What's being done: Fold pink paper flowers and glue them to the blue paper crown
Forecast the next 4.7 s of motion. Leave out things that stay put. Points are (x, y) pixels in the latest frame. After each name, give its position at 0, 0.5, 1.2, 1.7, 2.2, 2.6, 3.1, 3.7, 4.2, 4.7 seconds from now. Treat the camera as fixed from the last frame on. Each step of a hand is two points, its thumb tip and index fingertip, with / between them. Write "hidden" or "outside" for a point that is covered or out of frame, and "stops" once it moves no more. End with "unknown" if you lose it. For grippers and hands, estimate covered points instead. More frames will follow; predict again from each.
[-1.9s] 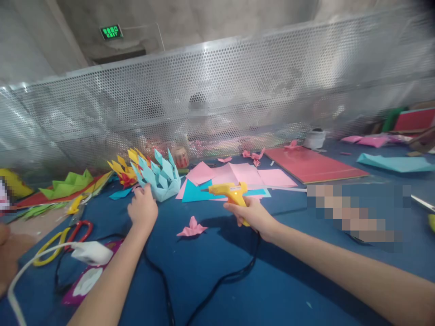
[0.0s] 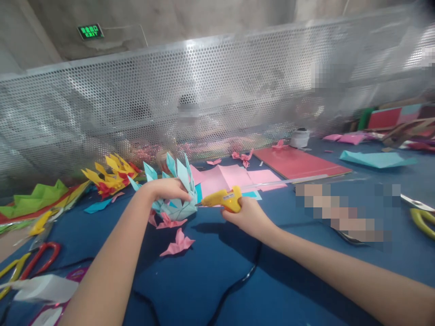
light blue paper crown: (171, 193) (165, 187) (170, 191) (172, 185) (163, 188) (155, 191) stops
yellow hot glue gun: (226, 198) (230, 192) (231, 193) (231, 194) (229, 195) (230, 194) (227, 198) (219, 214) stops
pink paper flower: (178, 244) (178, 244) (178, 244) (178, 244) (178, 244) (178, 244) (187, 239) (192, 237) stops
left hand: (192, 198)/(192, 196) (186, 181)/(183, 180) (157, 193)/(158, 186) (169, 174)/(168, 167) unknown
right hand: (223, 209)/(225, 209) (223, 203)/(226, 204) (226, 205)/(228, 206) (226, 206)/(228, 206) (226, 207)/(228, 207) (225, 207)/(227, 207) (222, 211)/(224, 212) (222, 226)/(227, 228) stops

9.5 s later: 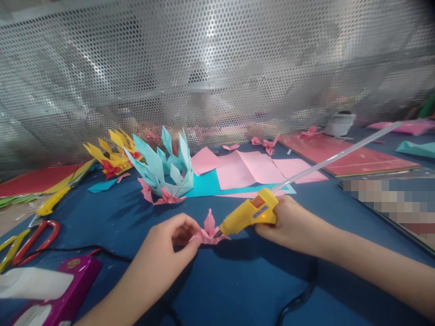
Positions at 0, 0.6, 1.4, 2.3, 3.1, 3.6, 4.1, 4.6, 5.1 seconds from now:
left hand: (203, 234)/(203, 239) (202, 233)/(202, 239) (202, 233)/(201, 234) (206, 234)/(211, 226) stops
right hand: (261, 225)/(267, 230) (262, 225)/(267, 229) (261, 218)/(267, 224) (258, 223)/(263, 229) (259, 222)/(255, 223) (260, 221)/(260, 222) (259, 219)/(260, 221) stops

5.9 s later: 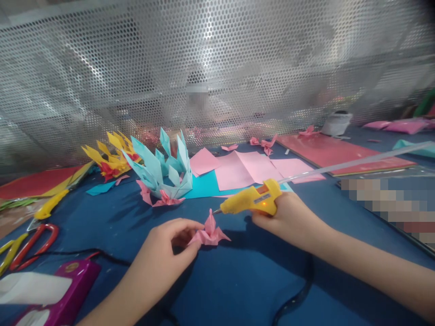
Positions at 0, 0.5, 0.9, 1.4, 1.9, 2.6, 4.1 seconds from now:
yellow hot glue gun: (256, 198) (247, 205) (223, 234) (233, 244) stops
pink paper flower: (211, 233) (173, 194) (105, 155) (193, 145) (207, 106) (193, 121) (201, 180)
left hand: (206, 236)/(209, 233) (162, 213)/(158, 202) (78, 182)/(78, 159) (181, 129)/(187, 131) (201, 99)/(203, 105) (198, 116)/(198, 119) (194, 127)/(189, 126)
right hand: (255, 214)/(265, 222) (252, 223)/(263, 229) (228, 254)/(241, 255) (214, 98)/(209, 109) (211, 90)/(206, 102) (200, 106)/(198, 112) (198, 181)/(199, 173)

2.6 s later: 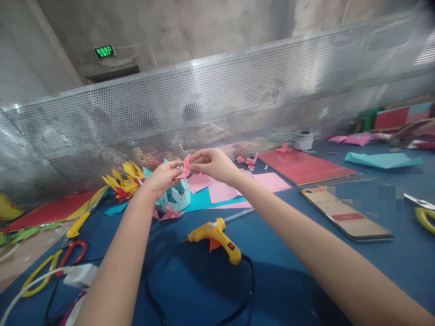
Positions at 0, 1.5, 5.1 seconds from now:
pink paper flower: (186, 168) (195, 197) hidden
left hand: (189, 164)/(189, 163) (188, 166)/(185, 164) (192, 191)/(190, 191)
right hand: (188, 164)/(188, 164) (193, 198)/(193, 192) unknown

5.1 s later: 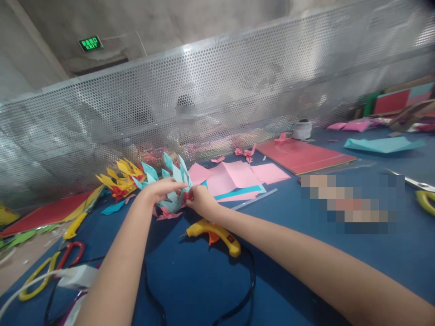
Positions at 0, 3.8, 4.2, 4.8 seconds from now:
pink paper flower: hidden (182, 194) (182, 193) (173, 199)

